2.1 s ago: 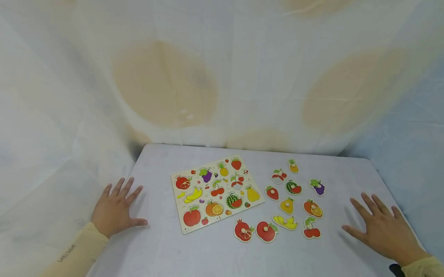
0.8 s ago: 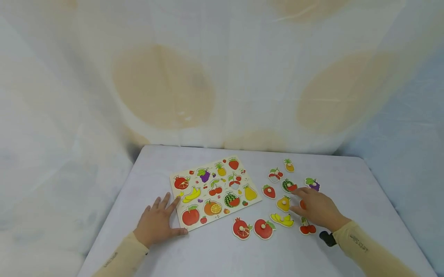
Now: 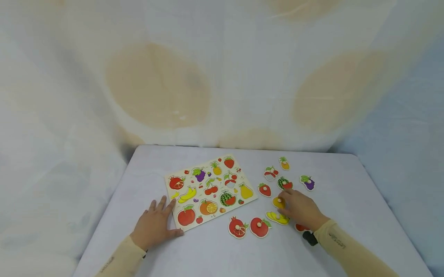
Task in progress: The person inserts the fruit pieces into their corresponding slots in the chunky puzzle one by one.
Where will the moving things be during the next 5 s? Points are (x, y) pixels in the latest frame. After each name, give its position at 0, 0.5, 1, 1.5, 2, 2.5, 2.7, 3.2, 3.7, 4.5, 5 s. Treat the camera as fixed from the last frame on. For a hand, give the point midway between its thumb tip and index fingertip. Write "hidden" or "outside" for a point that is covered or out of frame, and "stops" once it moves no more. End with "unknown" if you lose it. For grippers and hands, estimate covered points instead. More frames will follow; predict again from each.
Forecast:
yellow pear puzzle piece: (279, 202) (279, 202) (278, 199) (255, 190) (248, 192) stops
right hand: (279, 206) (280, 206) (277, 201) (256, 194) (249, 195) (247, 195) (247, 195) (248, 194) (275, 188) (266, 193) (265, 193)

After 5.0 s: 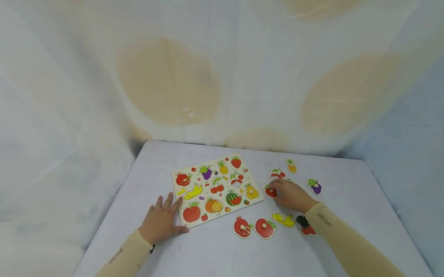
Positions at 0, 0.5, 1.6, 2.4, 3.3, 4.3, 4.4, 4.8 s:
red strawberry puzzle piece: (271, 191) (272, 191) (273, 192) (269, 184) (242, 162) (237, 162) stops
right hand: (271, 195) (271, 195) (272, 196) (268, 187) (242, 166) (239, 164) stops

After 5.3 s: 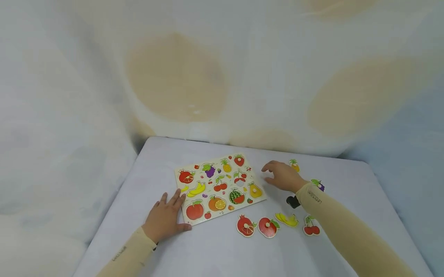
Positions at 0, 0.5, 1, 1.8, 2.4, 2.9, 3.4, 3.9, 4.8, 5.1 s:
yellow banana puzzle piece: (287, 219) (287, 219) (287, 219) (285, 216) (285, 216) (283, 208) (254, 191) (220, 185) (197, 190) (196, 190)

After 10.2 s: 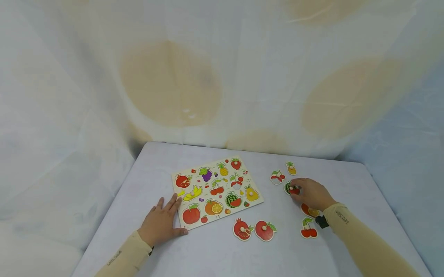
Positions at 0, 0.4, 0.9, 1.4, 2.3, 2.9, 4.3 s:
watermelon puzzle piece: (293, 189) (292, 188) (290, 187) (278, 185) (238, 195) (234, 200) (234, 200)
right hand: (291, 192) (291, 191) (289, 190) (277, 189) (238, 199) (234, 203) (233, 204)

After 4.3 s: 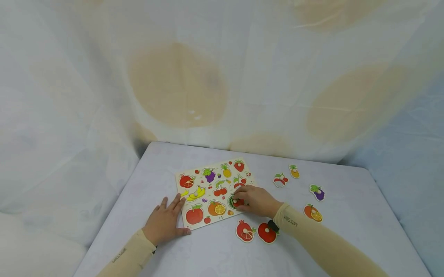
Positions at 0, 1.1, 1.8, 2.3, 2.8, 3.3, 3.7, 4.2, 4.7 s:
orange fruit puzzle piece: (313, 213) (313, 213) (313, 213) (314, 212) (313, 212) (313, 211) (312, 211) (312, 209) (302, 203)
right hand: (236, 205) (249, 196) (301, 197) (312, 213) (312, 214) (312, 216) (312, 214) (310, 212) (302, 205)

